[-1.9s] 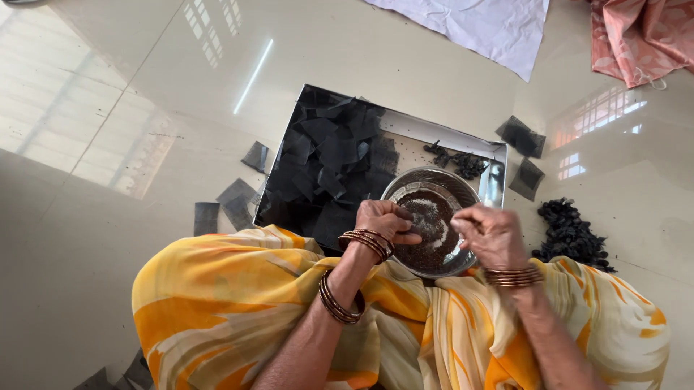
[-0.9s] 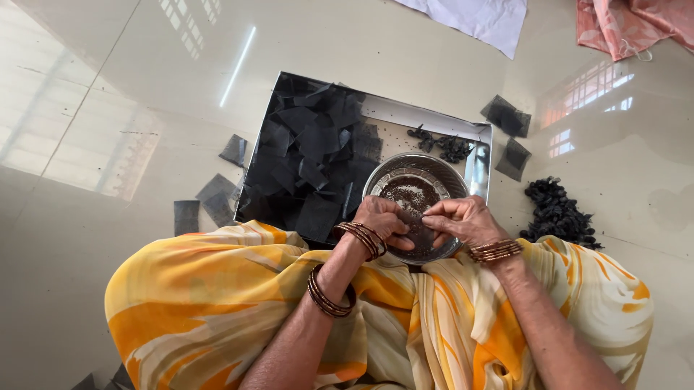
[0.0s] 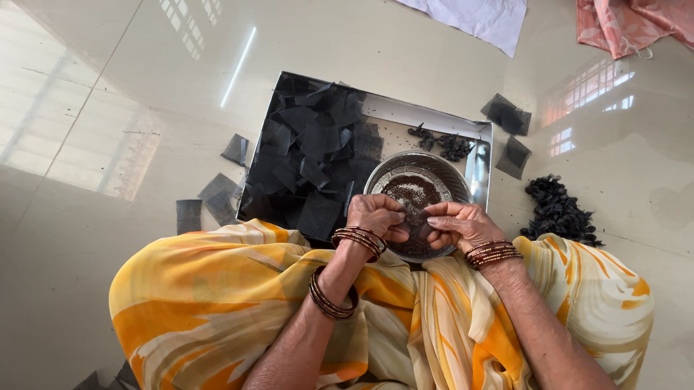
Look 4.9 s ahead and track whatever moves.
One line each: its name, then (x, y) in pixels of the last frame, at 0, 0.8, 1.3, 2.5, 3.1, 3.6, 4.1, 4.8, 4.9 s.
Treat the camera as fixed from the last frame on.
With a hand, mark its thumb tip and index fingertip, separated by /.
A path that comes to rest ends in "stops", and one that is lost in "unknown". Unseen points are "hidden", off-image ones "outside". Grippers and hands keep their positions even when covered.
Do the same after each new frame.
black mesh fabric piece: (416, 223) (420, 220) (417, 215) (413, 221) (418, 218) (419, 222) (428, 224) (427, 228) (425, 235)
left hand: (403, 213)/(404, 212) (403, 212)/(407, 208) (407, 217)/(409, 207) (402, 219)/(403, 220) (407, 223)/(402, 210) (415, 217)/(415, 217) (422, 223)/(421, 220) (426, 231)/(419, 230) (424, 235)/(418, 232)
right hand: (435, 219)/(427, 215) (438, 220)/(430, 214) (435, 219)/(428, 210) (417, 228)/(410, 220) (414, 242)/(407, 226) (423, 228)/(419, 222) (432, 226)/(428, 217) (442, 242)/(428, 221) (439, 251)/(417, 225)

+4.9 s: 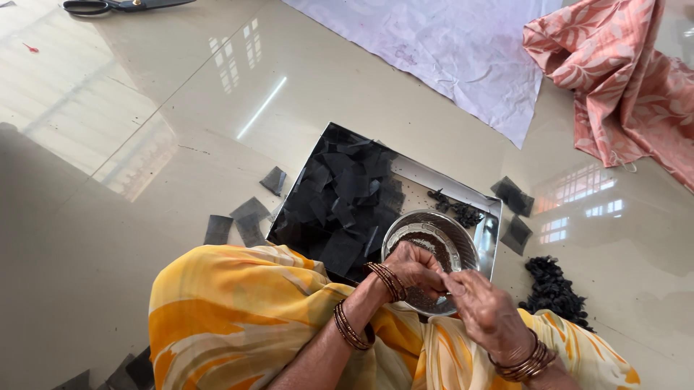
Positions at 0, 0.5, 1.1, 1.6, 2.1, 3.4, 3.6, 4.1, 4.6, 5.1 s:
black mesh fabric piece: (446, 281) (454, 296) (448, 299) (458, 301) (451, 296) (445, 286) (448, 306) (453, 296) (435, 288) (447, 291)
left hand: (444, 281)/(438, 278) (448, 300)/(450, 296) (442, 304)/(440, 296) (442, 303)/(453, 297) (446, 292)/(442, 290) (442, 291)/(447, 292) (443, 309)/(447, 307) (442, 300)/(448, 297) (430, 291)/(429, 290) (439, 291)/(441, 290)
right hand: (458, 298)/(441, 270) (456, 301)/(454, 302) (463, 316)/(456, 303) (464, 296)/(460, 307) (455, 305)/(450, 282) (462, 306)/(460, 278) (469, 329)/(453, 302) (455, 294)/(455, 306) (435, 310)/(443, 282) (441, 300)/(441, 296)

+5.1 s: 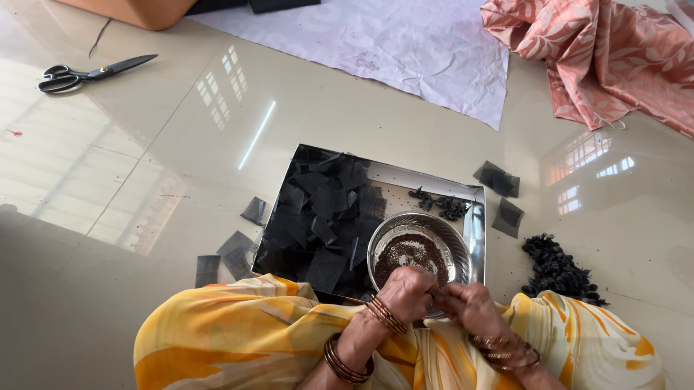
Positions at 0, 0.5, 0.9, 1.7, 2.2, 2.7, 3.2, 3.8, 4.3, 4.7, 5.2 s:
black mesh fabric piece: (437, 295) (431, 292) (434, 299) (429, 300) (445, 296) (433, 312) (440, 300) (437, 309) (442, 300) (455, 299) (444, 216)
left hand: (428, 296)/(430, 295) (422, 289)/(422, 289) (427, 299)/(428, 297) (420, 295)/(420, 293) (423, 300)/(428, 299) (419, 297)/(422, 297) (433, 296)/(433, 293) (429, 299)/(429, 296) (433, 304)/(433, 298) (438, 314)/(448, 308) (346, 269)/(340, 249)
right hand: (433, 305)/(433, 301) (438, 295)/(434, 282) (437, 301)/(432, 298) (435, 308)/(425, 294) (438, 296)/(438, 305) (436, 310)/(427, 288) (438, 294)/(436, 304) (437, 300)/(438, 308) (439, 299)/(441, 311) (444, 298)/(444, 306) (447, 213)/(452, 221)

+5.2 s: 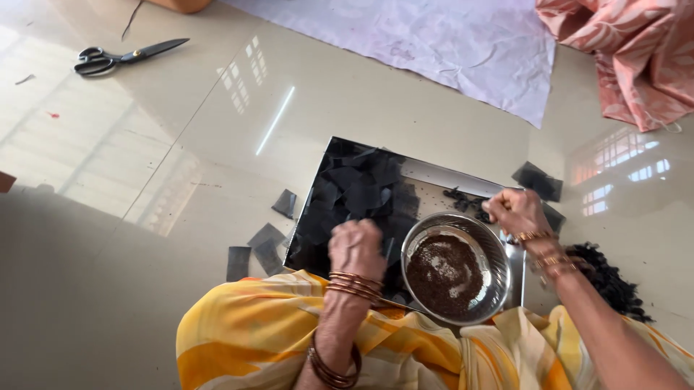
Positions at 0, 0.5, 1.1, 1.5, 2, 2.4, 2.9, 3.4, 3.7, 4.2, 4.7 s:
black mesh fabric piece: (485, 207) (455, 192) stops
black mesh fabric piece: hidden (359, 218) (442, 269) (453, 286) (434, 262) (434, 266) (438, 265) (447, 276) stops
left hand: (376, 256)/(370, 234) (357, 243)/(355, 231) (431, 254)/(424, 241) (445, 268)/(441, 264) (426, 250)/(424, 251) (429, 255)/(427, 256) (425, 261)/(430, 257) (439, 275)/(445, 271) (438, 273)/(442, 270) (440, 277)/(441, 275) (432, 277)/(442, 271)
right hand: (483, 204)/(487, 212) (477, 188)/(479, 188) (454, 284)/(441, 285) (465, 278)/(463, 285) (452, 289)/(445, 274) (434, 313)/(425, 303) (466, 281)/(463, 284) (473, 277)/(453, 267) (483, 272)/(477, 269) (470, 275)/(461, 272) (467, 278)/(462, 266)

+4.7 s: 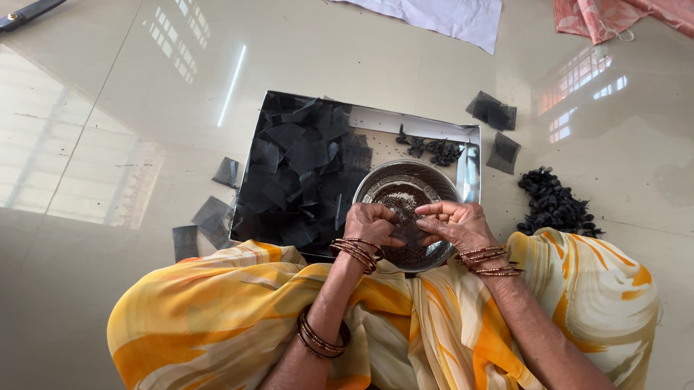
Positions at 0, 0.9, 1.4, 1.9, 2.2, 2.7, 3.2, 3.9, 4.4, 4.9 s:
left hand: (390, 226)/(399, 219) (396, 221)/(400, 215) (390, 221)/(396, 216) (396, 219)/(397, 217) (392, 218)/(395, 215) (397, 217)/(398, 216) (395, 219)/(404, 208) (403, 212)/(403, 209) (405, 217)/(403, 211) (399, 224)/(402, 215)

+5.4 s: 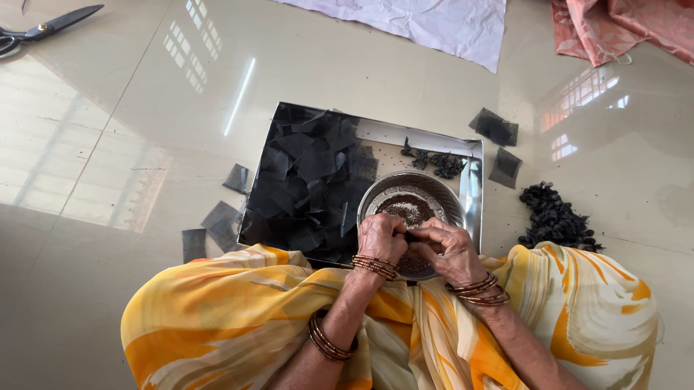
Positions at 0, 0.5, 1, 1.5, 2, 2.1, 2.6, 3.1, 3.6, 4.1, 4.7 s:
black mesh fabric piece: (410, 236) (408, 240) (413, 238) (411, 234) (415, 235) (415, 234) (414, 238) (421, 240) (430, 252) (415, 256) (427, 277)
left hand: (399, 235)/(403, 228) (398, 234)/(401, 229) (403, 238)/(407, 230) (409, 235)/(406, 227) (407, 226)/(411, 226) (409, 226)/(413, 227) (411, 234)/(409, 234) (411, 235)/(409, 233) (424, 252)/(423, 247) (414, 251)/(410, 250) (419, 273)/(421, 270)
right hand: (414, 245)/(408, 231) (414, 243)/(411, 236) (418, 240)/(410, 230) (417, 244)/(410, 231) (420, 235)/(416, 230) (419, 233)/(415, 228) (418, 236)/(415, 232) (425, 248)/(412, 232) (436, 251)/(435, 251) (430, 270)/(419, 246) (432, 279)/(436, 285)

